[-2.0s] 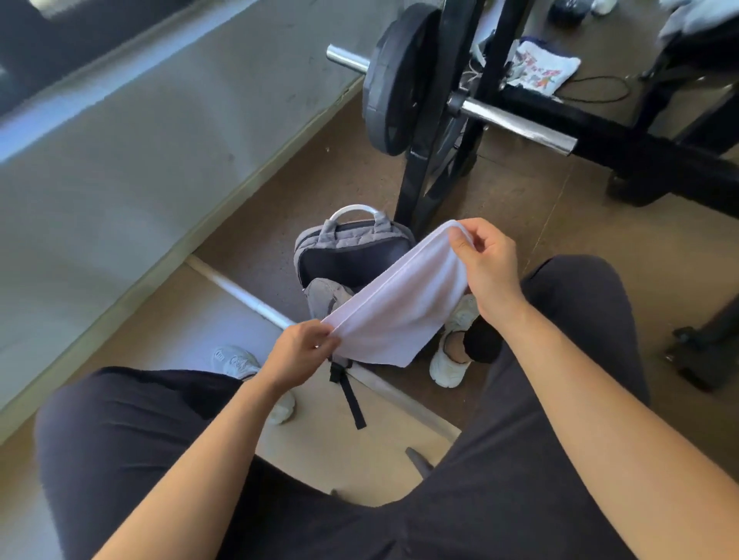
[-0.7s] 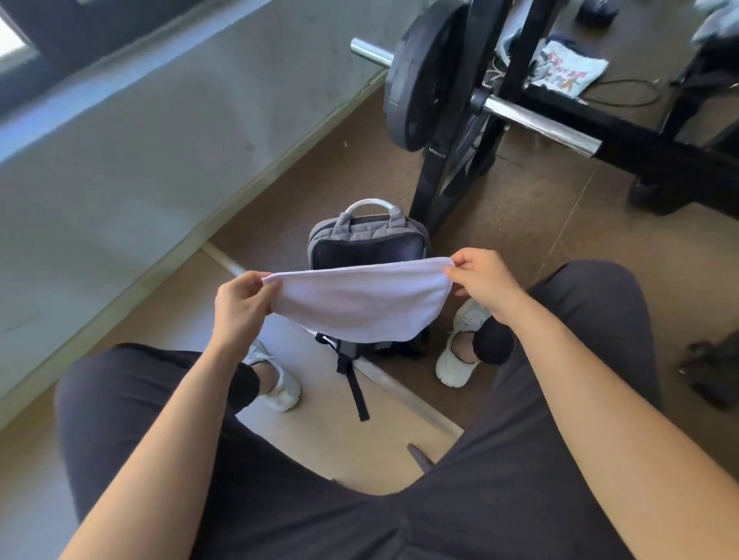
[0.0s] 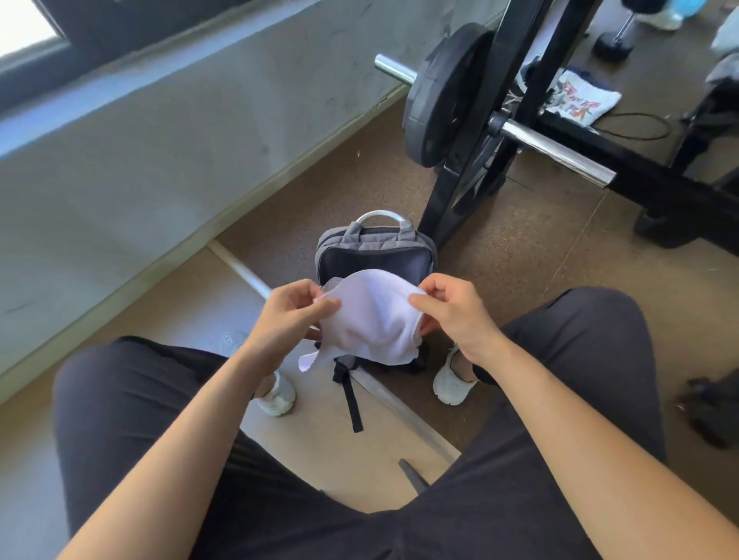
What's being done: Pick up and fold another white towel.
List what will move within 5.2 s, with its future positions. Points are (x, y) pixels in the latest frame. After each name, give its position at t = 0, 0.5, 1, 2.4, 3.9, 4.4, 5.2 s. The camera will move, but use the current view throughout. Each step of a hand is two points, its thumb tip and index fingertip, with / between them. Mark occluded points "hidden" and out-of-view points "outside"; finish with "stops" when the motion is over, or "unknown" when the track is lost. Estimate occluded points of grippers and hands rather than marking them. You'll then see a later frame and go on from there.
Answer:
white towel: (369, 316) (370, 334) (364, 354) (407, 309) (376, 329) (382, 339) (378, 304)
left hand: (334, 302)/(322, 313) (369, 315)/(364, 317) (375, 328)/(374, 323) (335, 341)/(331, 340) (336, 283)/(334, 311) (365, 304)/(381, 322) (356, 307)/(356, 291)
right hand: (412, 298)/(416, 305) (386, 322)/(374, 313) (380, 325)/(361, 286) (474, 255)/(476, 269) (417, 279)/(415, 292) (363, 322)/(379, 301) (406, 305)/(402, 287)

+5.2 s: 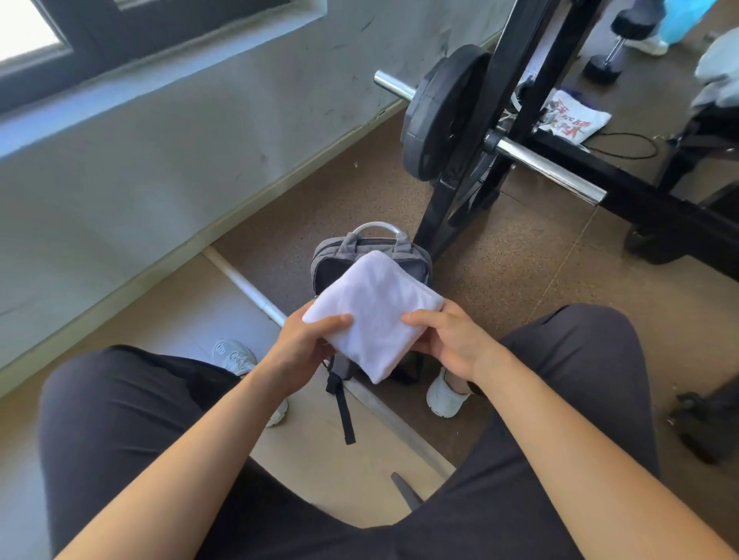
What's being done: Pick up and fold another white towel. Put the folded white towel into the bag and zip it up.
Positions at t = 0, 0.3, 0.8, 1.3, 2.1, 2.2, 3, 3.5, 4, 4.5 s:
white towel: (374, 315) (366, 326) (373, 315) (373, 338) (355, 336) (350, 314) (388, 259) (388, 277) (382, 275) (383, 281)
gray backpack: (371, 254) (371, 254) (371, 254) (371, 254) (371, 254) (371, 254) (370, 223) (373, 214) (371, 221) (369, 221)
left hand: (352, 318)/(353, 302) (339, 311)/(352, 304) (344, 329)/(348, 293) (326, 319)/(337, 335) (374, 369)/(363, 345) (365, 348)/(354, 326) (382, 301)/(383, 281) (373, 312)/(380, 294) (390, 307)/(382, 292) (399, 318)/(392, 303)
right hand: (402, 318)/(398, 299) (394, 317)/(380, 314) (404, 319)/(392, 283) (408, 318)/(387, 315) (425, 334)/(399, 327) (427, 314)/(413, 308) (409, 312)/(409, 255) (402, 308)/(406, 251) (405, 309)/(401, 257) (403, 306)/(398, 261)

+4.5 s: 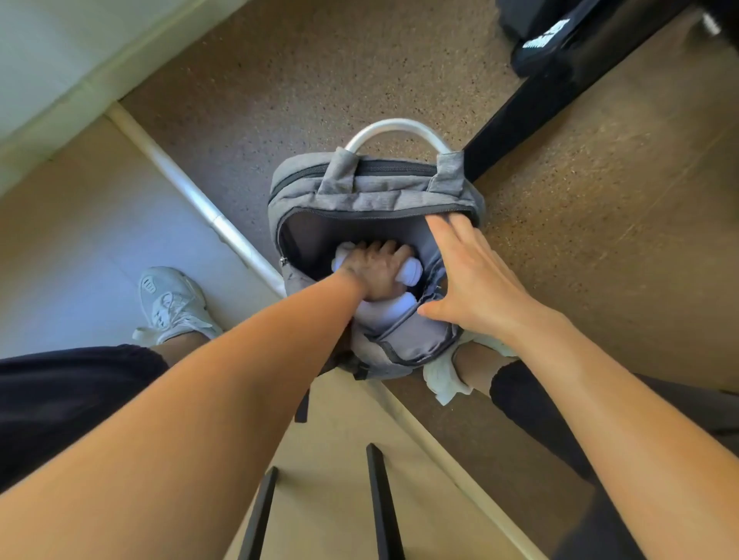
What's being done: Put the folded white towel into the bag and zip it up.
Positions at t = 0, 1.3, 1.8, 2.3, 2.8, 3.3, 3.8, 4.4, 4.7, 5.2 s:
white towel: (393, 267) (360, 273) (380, 272) (368, 291) (368, 291) hidden hidden hidden hidden hidden
gray backpack: (375, 263) (378, 282) (369, 279) (366, 280) (336, 309) (333, 277) (318, 261) (274, 275) (269, 279) (253, 287)
left hand: (408, 286)/(401, 256) (410, 305)/(419, 271) (376, 322)/(361, 249) (382, 275)/(392, 266) (243, 255)/(253, 253) (273, 261)/(271, 267) (258, 252)/(252, 259) (243, 229)/(237, 243) (266, 220)/(259, 232) (238, 213)/(244, 230)
right hand: (420, 307)/(426, 218) (410, 318)/(418, 230) (412, 318)/(412, 236) (402, 302)/(411, 223) (301, 366)/(356, 334) (325, 304)/(314, 276) (331, 246)/(321, 244) (331, 227)/(332, 218) (321, 237)/(330, 216) (261, 235)/(261, 229)

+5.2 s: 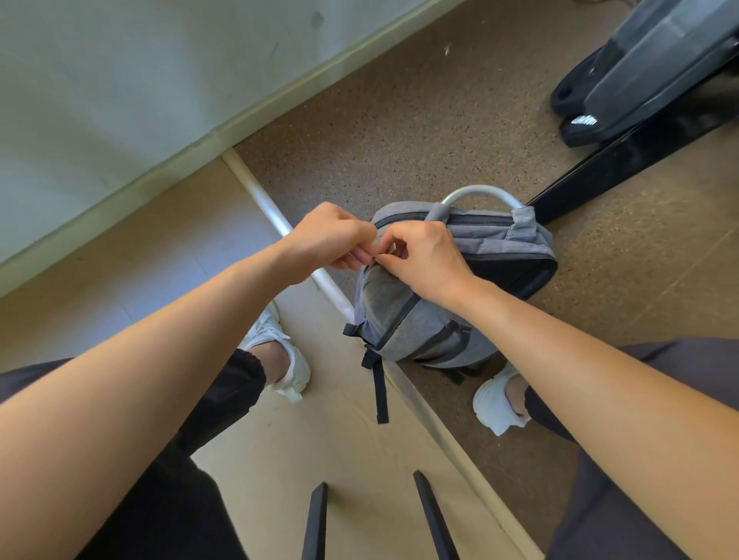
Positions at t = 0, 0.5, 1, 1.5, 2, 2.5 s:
gray backpack: (445, 284) (447, 284) (453, 288) (455, 287) (460, 285) (456, 280)
left hand: (372, 239)/(373, 253) (372, 276)/(356, 272) (369, 273)/(351, 269) (462, 266)/(466, 246) (469, 265)/(468, 246) (518, 277)/(518, 270)
right hand: (382, 258)/(383, 253) (428, 243)/(427, 238) (506, 263)/(509, 262) (509, 260)/(511, 271) (563, 281)/(562, 300) (555, 292)/(555, 305)

